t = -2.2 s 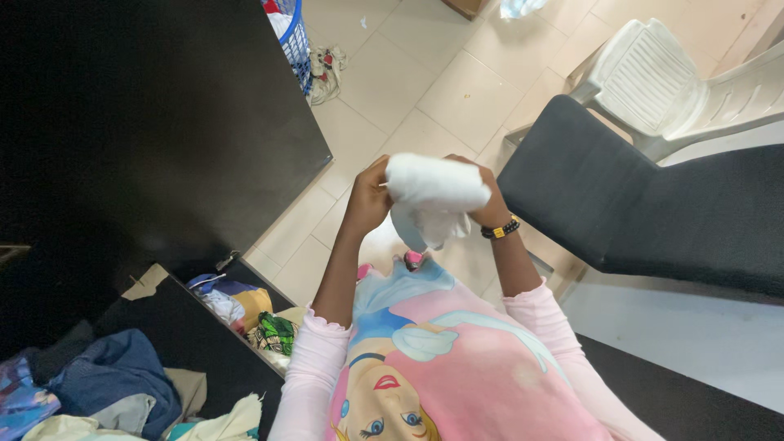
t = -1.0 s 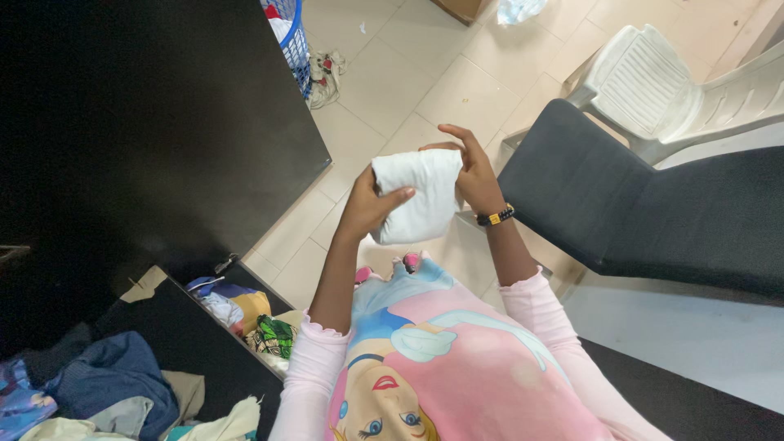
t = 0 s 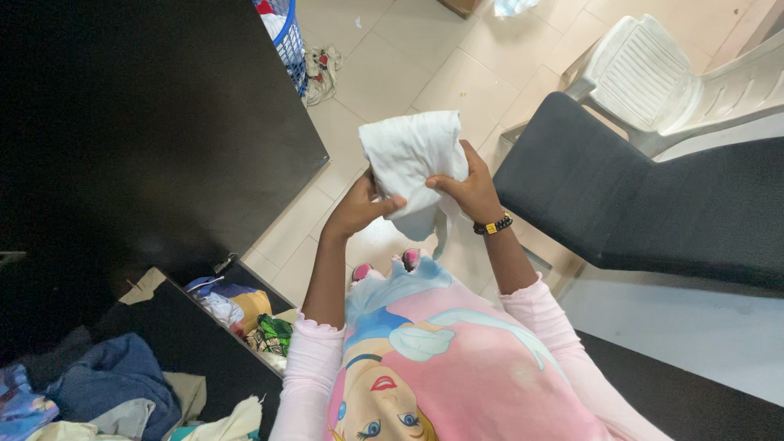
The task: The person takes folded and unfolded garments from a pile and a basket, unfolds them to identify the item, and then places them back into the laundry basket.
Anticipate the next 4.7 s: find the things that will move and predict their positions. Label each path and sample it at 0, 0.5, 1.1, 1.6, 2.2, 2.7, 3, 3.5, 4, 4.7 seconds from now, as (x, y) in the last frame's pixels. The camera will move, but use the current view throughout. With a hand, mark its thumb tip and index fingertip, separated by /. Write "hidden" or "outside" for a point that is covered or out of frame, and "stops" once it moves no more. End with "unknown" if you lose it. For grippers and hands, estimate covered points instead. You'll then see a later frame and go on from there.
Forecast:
white folded garment: (414, 165) (397, 139) (445, 140) (460, 153) (446, 160) (437, 166) (425, 174) (424, 189) (400, 195) (389, 180)
left hand: (403, 203)/(396, 161) (400, 170)/(376, 149) (399, 183)/(375, 144) (414, 189)/(404, 177) (409, 187)/(413, 184) (401, 174)/(401, 168) (392, 173)/(387, 160) (409, 219)/(410, 155) (389, 181)/(361, 162) (350, 168)/(343, 165)
right hand: (427, 181)/(437, 149) (435, 173)/(458, 141) (462, 167)/(465, 151) (481, 173)/(482, 149) (471, 165)/(468, 144) (469, 164)/(448, 155) (461, 164)/(437, 160) (458, 167)/(430, 167) (445, 177)/(432, 163) (438, 191)/(443, 179)

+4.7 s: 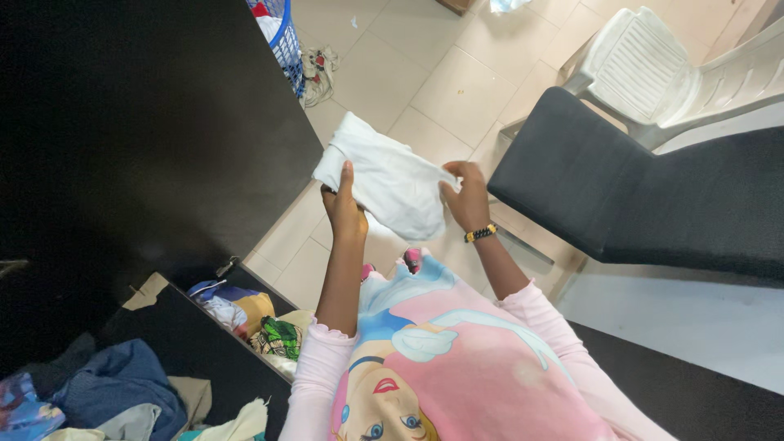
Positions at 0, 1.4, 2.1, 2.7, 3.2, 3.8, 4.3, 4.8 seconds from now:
white folded garment: (386, 178) (463, 178) (451, 66) outside outside outside outside outside
left hand: (347, 165)/(340, 163) (476, 152)/(474, 127) (425, 48)/(416, 42) outside outside outside outside outside
right hand: (435, 189)/(440, 177) (483, 175)/(497, 104) (492, 42)/(498, 28) outside outside outside outside outside

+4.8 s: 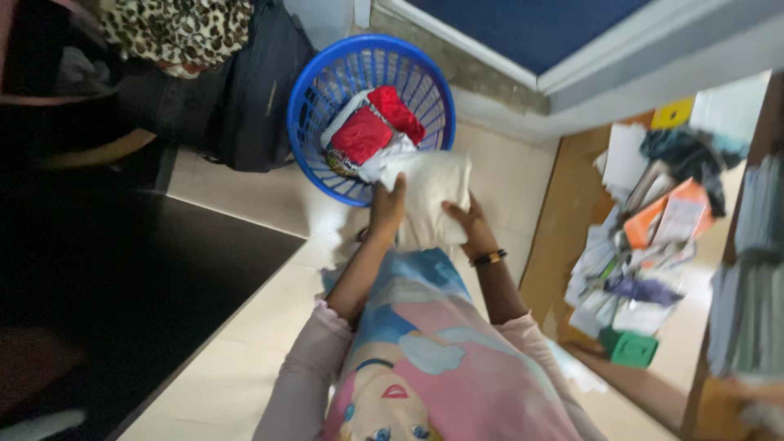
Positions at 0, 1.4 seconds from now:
white folded garment: (429, 196) (360, 71)
left hand: (403, 178)/(398, 169) (360, 122)/(335, 103)
right hand: (447, 203)/(449, 182) (364, 97)/(355, 65)

